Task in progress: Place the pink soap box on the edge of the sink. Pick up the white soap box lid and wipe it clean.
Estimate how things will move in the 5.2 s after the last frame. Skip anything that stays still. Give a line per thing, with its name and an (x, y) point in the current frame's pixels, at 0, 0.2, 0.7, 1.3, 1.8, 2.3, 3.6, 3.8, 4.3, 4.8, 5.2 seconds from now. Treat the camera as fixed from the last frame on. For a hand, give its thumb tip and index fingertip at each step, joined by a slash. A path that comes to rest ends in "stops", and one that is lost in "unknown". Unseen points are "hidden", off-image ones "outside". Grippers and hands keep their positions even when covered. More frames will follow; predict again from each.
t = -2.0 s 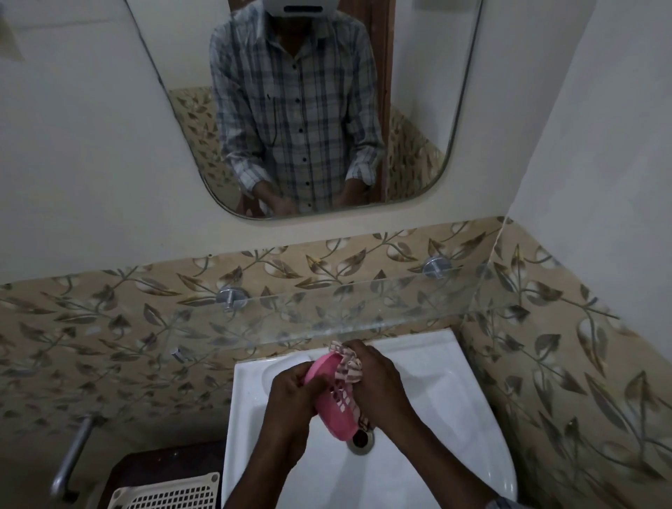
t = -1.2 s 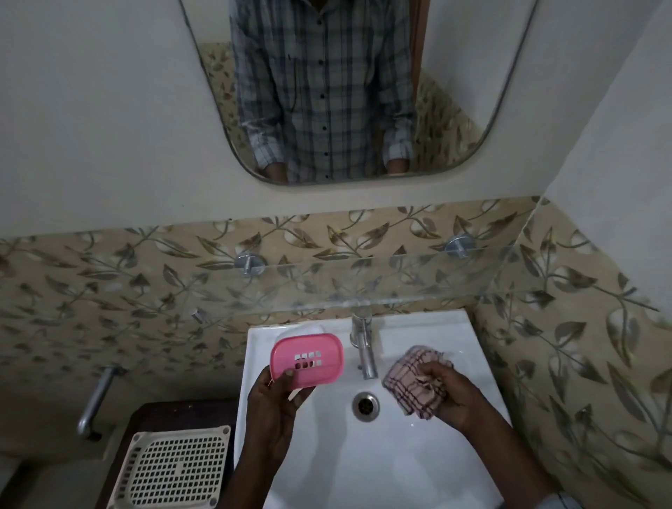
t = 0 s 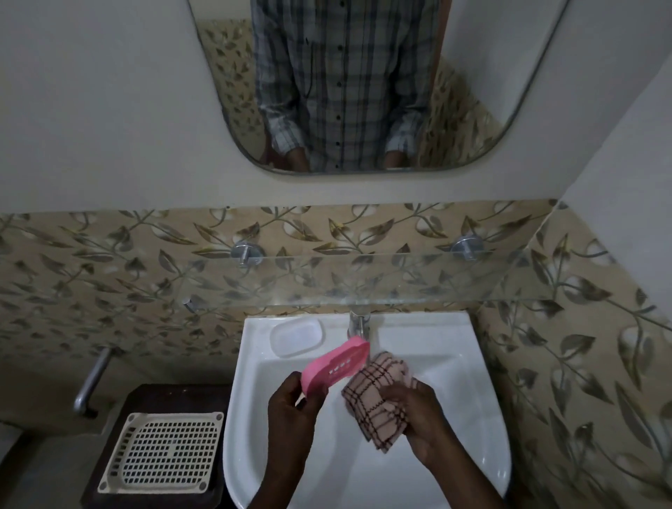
pink soap box base: (336, 366) (406, 341) (430, 337) (417, 331) (400, 337) stops
white soap box lid: (296, 336) (296, 336) (296, 336) (296, 336) (296, 336) (304, 340) (348, 384) (337, 392) (321, 394) (317, 376) (318, 384)
pink checked rag: (378, 399) (416, 403) (438, 446) (426, 427) (415, 409) (394, 427) (365, 407) (358, 400) (343, 399) (341, 403) (333, 413)
left hand: (327, 388)/(325, 377) (377, 360)/(385, 349) (414, 368)/(405, 344) (400, 353)/(398, 323) (344, 348)/(343, 350) (301, 361)/(282, 326) (356, 393)/(337, 351) (341, 379)/(335, 350) (321, 352)/(343, 368) (307, 351)/(318, 336) (304, 340)/(345, 371)
right hand: (384, 397)/(377, 388) (421, 393)/(418, 388) (441, 437)/(440, 433) (429, 420)/(430, 407) (417, 403)/(417, 393) (392, 425)/(394, 408) (354, 398)/(349, 388) (344, 405)/(340, 382) (356, 396)/(336, 389) (326, 381)/(320, 382) (346, 408)/(322, 392)

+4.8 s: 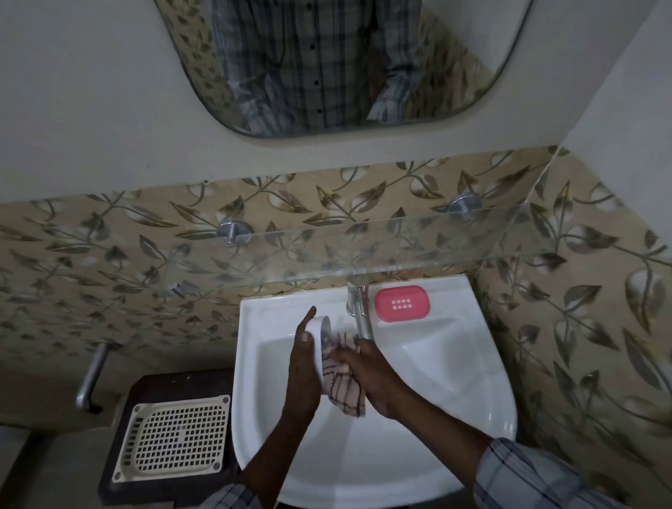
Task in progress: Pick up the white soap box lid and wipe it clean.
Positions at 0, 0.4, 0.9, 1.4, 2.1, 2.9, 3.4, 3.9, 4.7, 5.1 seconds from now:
white soap box lid: (318, 352) (319, 360) (313, 368) (324, 370) (313, 363) (312, 364) (307, 368) (316, 368) (317, 348) (322, 328)
pink checked rag: (344, 376) (337, 386) (353, 361) (342, 358) (360, 319) (327, 385) (377, 309) (332, 327) (345, 320) (352, 339)
left hand: (306, 328)/(316, 311) (301, 317)/(346, 344) (309, 341)/(339, 344) (319, 343)/(342, 342) (305, 340)/(328, 348) (304, 335)/(319, 331) (303, 351)/(310, 337) (303, 343)/(307, 356) (301, 334)/(289, 311) (297, 347)/(305, 341)
right hand: (327, 356)/(321, 357) (350, 381)/(324, 367) (352, 361)/(337, 339) (310, 367)/(325, 354) (349, 341)/(344, 319) (317, 358)/(311, 360) (363, 307)/(361, 293) (327, 339)/(319, 310) (352, 337)/(348, 319) (334, 335)/(332, 334)

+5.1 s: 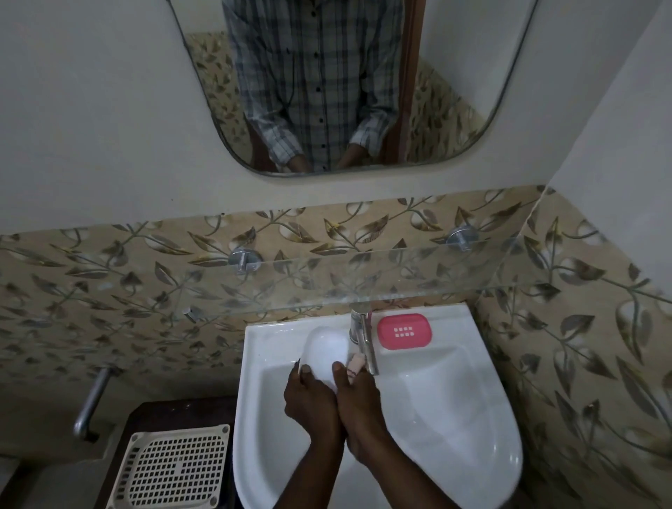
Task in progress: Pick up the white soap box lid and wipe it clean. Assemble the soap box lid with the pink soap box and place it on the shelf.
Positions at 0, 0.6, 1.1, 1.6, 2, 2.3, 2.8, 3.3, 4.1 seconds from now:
pink soap box base: (404, 332) (404, 332) (404, 332) (404, 332) (407, 340) (373, 390) (374, 377) (379, 363) (361, 289)
white soap box lid: (327, 355) (309, 369) (293, 402) (311, 389) (319, 373) (345, 374) (361, 359) (367, 345) (357, 263)
pink checked rag: (356, 366) (340, 393) (317, 336) (323, 338) stops
left hand: (302, 373)/(309, 367) (289, 384)/(302, 389) (284, 419)/(288, 400) (305, 406)/(313, 378) (299, 360)/(326, 362) (343, 356)/(348, 350) (368, 350)/(369, 337) (384, 360)/(362, 314) (347, 294)/(342, 232)
right hand: (339, 362)/(336, 361) (342, 363)/(326, 371) (313, 359)/(304, 331) (413, 371)/(405, 342) (429, 342)/(425, 327) (358, 365)/(374, 347) (370, 341)/(370, 327) (379, 326)/(384, 322) (388, 292)/(375, 262)

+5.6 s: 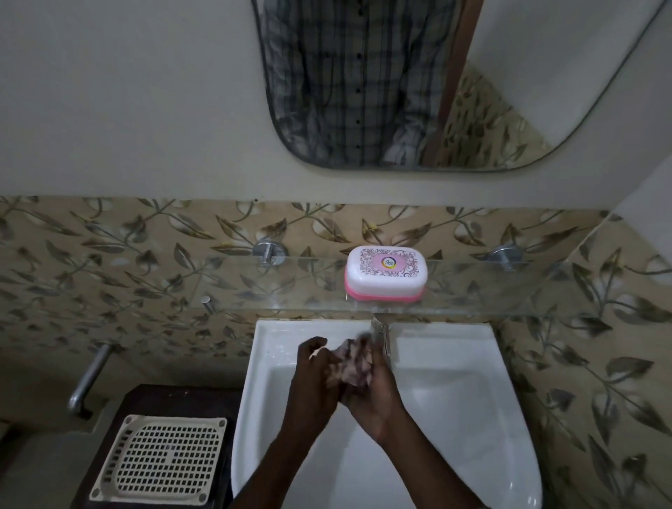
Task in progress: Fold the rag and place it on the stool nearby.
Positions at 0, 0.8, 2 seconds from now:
pink checked rag: (351, 363) (372, 388) (181, 422)
left hand: (336, 386)/(344, 362) (329, 387)/(340, 382) (112, 419)/(118, 411)
right hand: (374, 337)/(335, 352) (412, 362)/(402, 361) (222, 407)/(211, 394)

